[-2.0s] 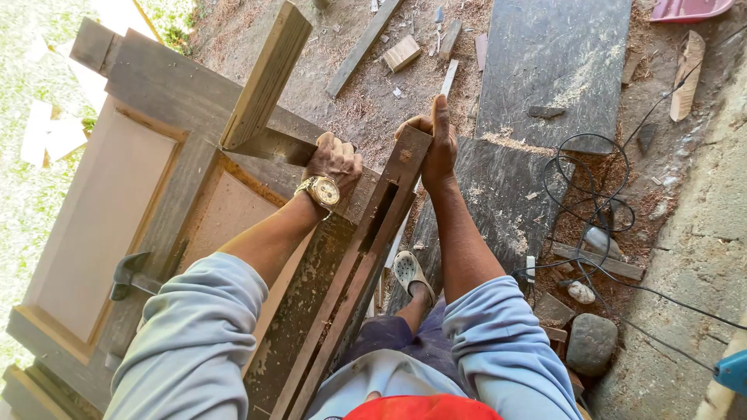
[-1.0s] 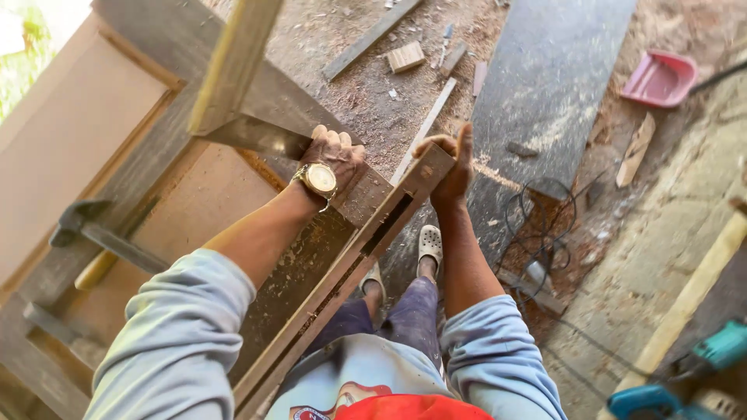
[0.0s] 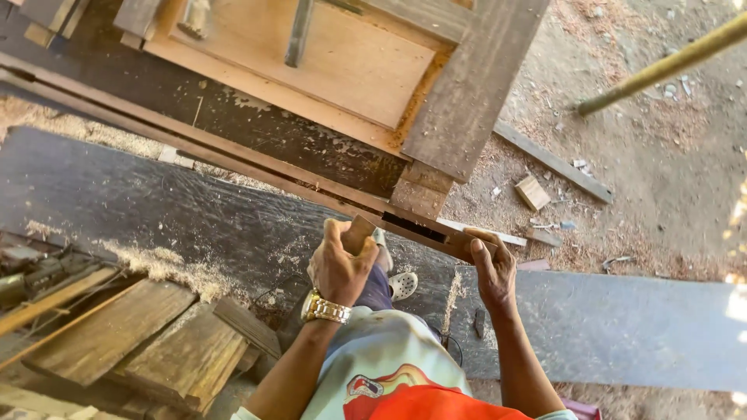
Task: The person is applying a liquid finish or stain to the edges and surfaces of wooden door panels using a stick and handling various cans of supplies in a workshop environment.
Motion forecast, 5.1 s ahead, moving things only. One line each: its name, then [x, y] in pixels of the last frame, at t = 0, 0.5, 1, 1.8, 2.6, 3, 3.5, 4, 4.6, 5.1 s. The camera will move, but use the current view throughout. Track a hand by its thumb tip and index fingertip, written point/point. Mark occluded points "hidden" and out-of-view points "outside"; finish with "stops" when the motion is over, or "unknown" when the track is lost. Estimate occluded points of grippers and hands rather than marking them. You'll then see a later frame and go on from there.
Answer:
metal try square: [251, 330] [286, 331] [277, 336] [432, 58] [508, 90] [508, 87] outside [134, 25] [127, 93] [133, 91]
long grooved wooden door stile: [245, 161] [254, 166] [259, 157] [364, 203] [339, 189] [333, 190] [326, 185] [271, 149] [267, 151] [279, 153]
left hand: [370, 235]/[348, 225] [378, 226]/[355, 220] [379, 230]/[357, 222] [437, 210]/[459, 203] [433, 219]/[462, 223] [429, 221]/[461, 224] [416, 115]/[436, 104] [262, 132]/[276, 107] [261, 135]/[260, 102] [270, 130]/[262, 103]
right hand: [476, 239]/[469, 231] [472, 238]/[465, 227] [476, 237]/[467, 227] [481, 242]/[487, 235] [492, 245]/[491, 241] [491, 245]/[489, 240] [494, 245]/[484, 236] [502, 248]/[489, 235] [483, 211]/[480, 222] [481, 207]/[484, 210]

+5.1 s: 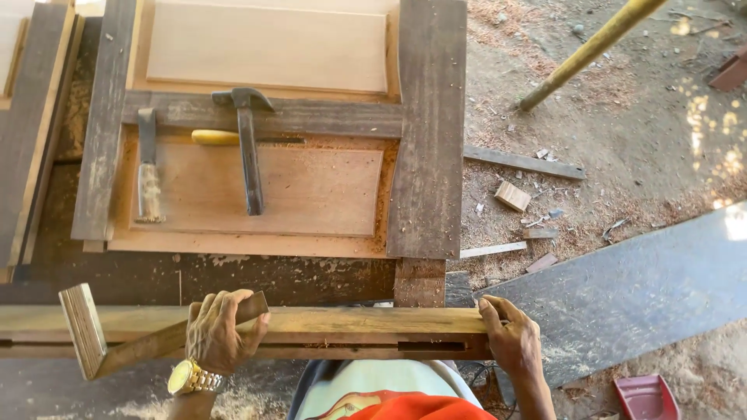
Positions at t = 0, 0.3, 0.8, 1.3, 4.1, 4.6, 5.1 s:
metal try square: [126, 354] [122, 353] [129, 345] [131, 345] outside outside outside
long grooved wooden door stile: [280, 333] [284, 327] [281, 324] [272, 323] [230, 358] [300, 362] [323, 357]
left hand: [264, 313]/[247, 290] [264, 301]/[252, 292] [263, 299]/[253, 298] [256, 299]/[251, 302] outside outside outside/[300, 392]
right hand: [484, 301]/[486, 295] [489, 299]/[488, 297] [491, 298]/[488, 299] [496, 298]/[489, 303] [480, 341]/[446, 301] [483, 363]/[439, 312] [483, 363]/[440, 314]

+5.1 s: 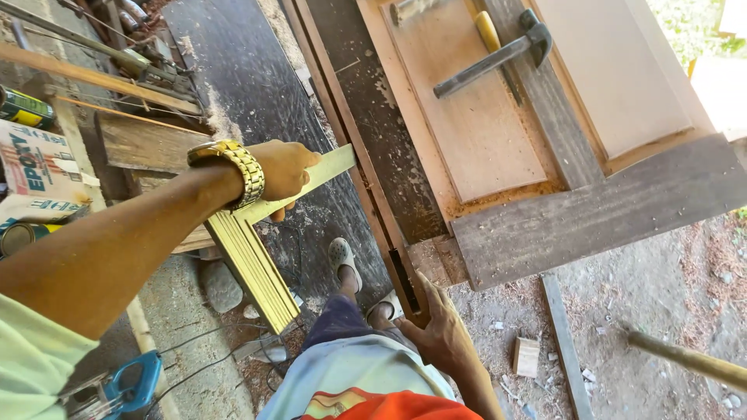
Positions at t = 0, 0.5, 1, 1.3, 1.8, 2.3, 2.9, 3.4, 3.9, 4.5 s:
metal try square: [257, 210] [277, 257] [290, 177] [310, 217] [238, 199] [221, 268] [218, 267] [275, 255] [296, 233] [383, 256]
long grooved wooden door stile: [360, 163] [365, 169] [366, 166] [370, 168] [375, 166] [362, 170] [328, 130] stops
left hand: [307, 176]/[322, 159] [338, 232]/[341, 237] [325, 157]/[315, 168] [345, 209]/[336, 215] [321, 185]/[330, 169] [286, 223]/[305, 199] [221, 237]/[238, 238] [288, 242]/[299, 250] [307, 232]/[320, 250] [382, 208]/[408, 227]
right hand: [398, 322]/[421, 270] [400, 322]/[420, 268] [400, 322]/[424, 271] [400, 323]/[424, 271] [408, 319]/[427, 274] [413, 295]/[416, 266] [567, 298]/[581, 300] [481, 263]/[483, 256] [477, 305]/[474, 314] [494, 285]/[502, 273]

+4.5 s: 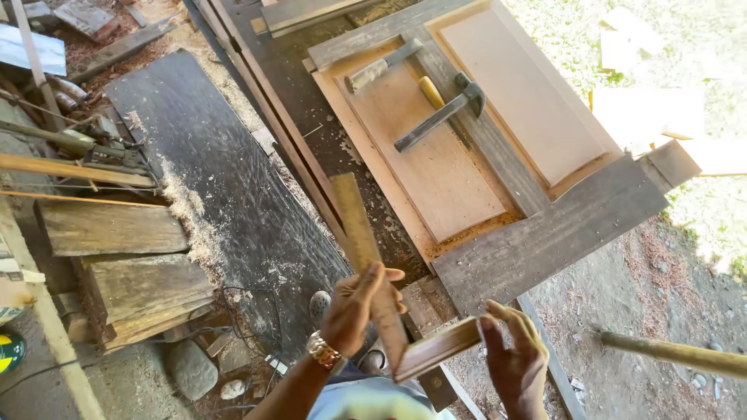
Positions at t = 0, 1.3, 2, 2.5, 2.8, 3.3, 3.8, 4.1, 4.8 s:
metal try square: [386, 317] [564, 323] [538, 313] [491, 247] [480, 237] [472, 233] [476, 229] [476, 229] [496, 223]
left hand: [372, 268]/[397, 282] [306, 414]/[311, 409] [308, 413]/[311, 416] [307, 415]/[310, 417] [340, 344]/[333, 331] [382, 292]/[347, 271] [360, 253]/[345, 243] [362, 259]/[353, 266] [387, 345]/[372, 330]
right hand: [483, 322]/[488, 310] [588, 325]/[546, 324] [557, 314]/[523, 319] [483, 265]/[498, 269] [471, 268]/[487, 252] [458, 270]/[468, 260] [427, 307]/[432, 296] [455, 296]/[460, 287] [479, 231]/[505, 227]

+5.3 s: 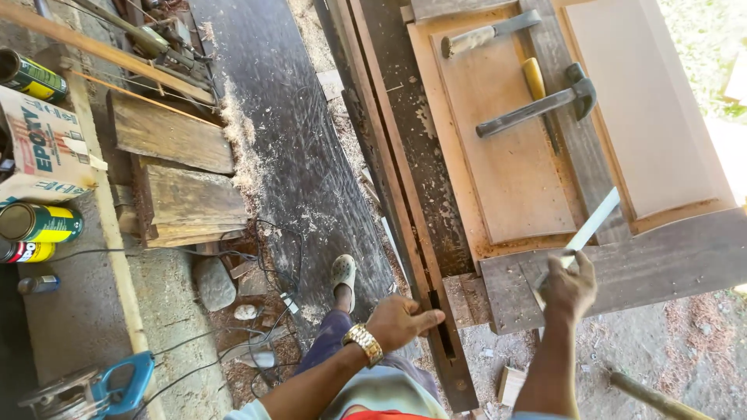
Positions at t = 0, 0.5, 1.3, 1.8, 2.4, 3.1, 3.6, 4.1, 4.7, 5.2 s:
metal try square: [567, 254] [457, 158] [412, 92] [501, 389] [453, 289] [448, 289] outside [505, 397] outside outside
left hand: [440, 316]/[405, 333] [419, 268]/[410, 279] [419, 275]/[400, 285] [419, 267]/[417, 277] [380, 263]/[383, 253] [378, 215]/[383, 200] [405, 273]/[412, 253] [420, 392]/[434, 379] [396, 316]/[394, 308] [420, 346]/[456, 326]
right hand: [554, 264]/[574, 256] [447, 148]/[445, 144] [384, 65]/[388, 73] [495, 325]/[477, 293] [484, 342]/[466, 292] [496, 363]/[492, 313] outside outside/[541, 418] outside/[528, 390] outside

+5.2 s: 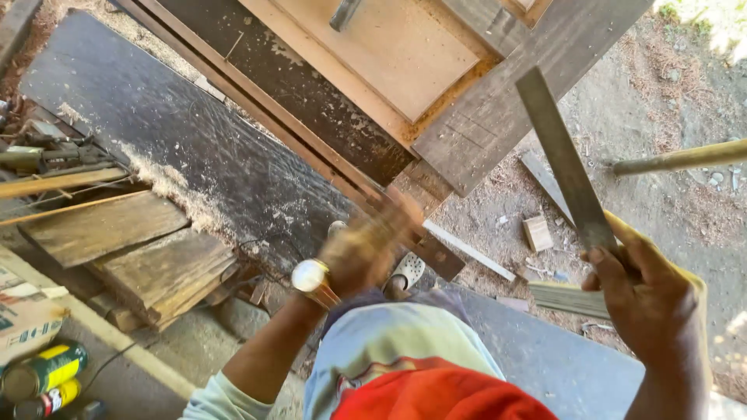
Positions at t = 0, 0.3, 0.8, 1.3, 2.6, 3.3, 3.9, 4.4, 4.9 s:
metal try square: [593, 233] [621, 253] [591, 310] [540, 344] [564, 332] [443, 282] [397, 50] outside outside
left hand: [388, 250]/[401, 212] [443, 309]/[455, 285] [424, 316]/[445, 290] [409, 248]/[401, 206] [441, 299]/[443, 289] [332, 262]/[340, 258] [239, 280]/[241, 290] unknown
right hand: [594, 256]/[597, 219] [620, 279]/[625, 253] [609, 328]/[602, 320] [548, 358]/[553, 355] [570, 347]/[572, 338] [467, 295]/[479, 282] [393, 75]/[395, 66] outside outside

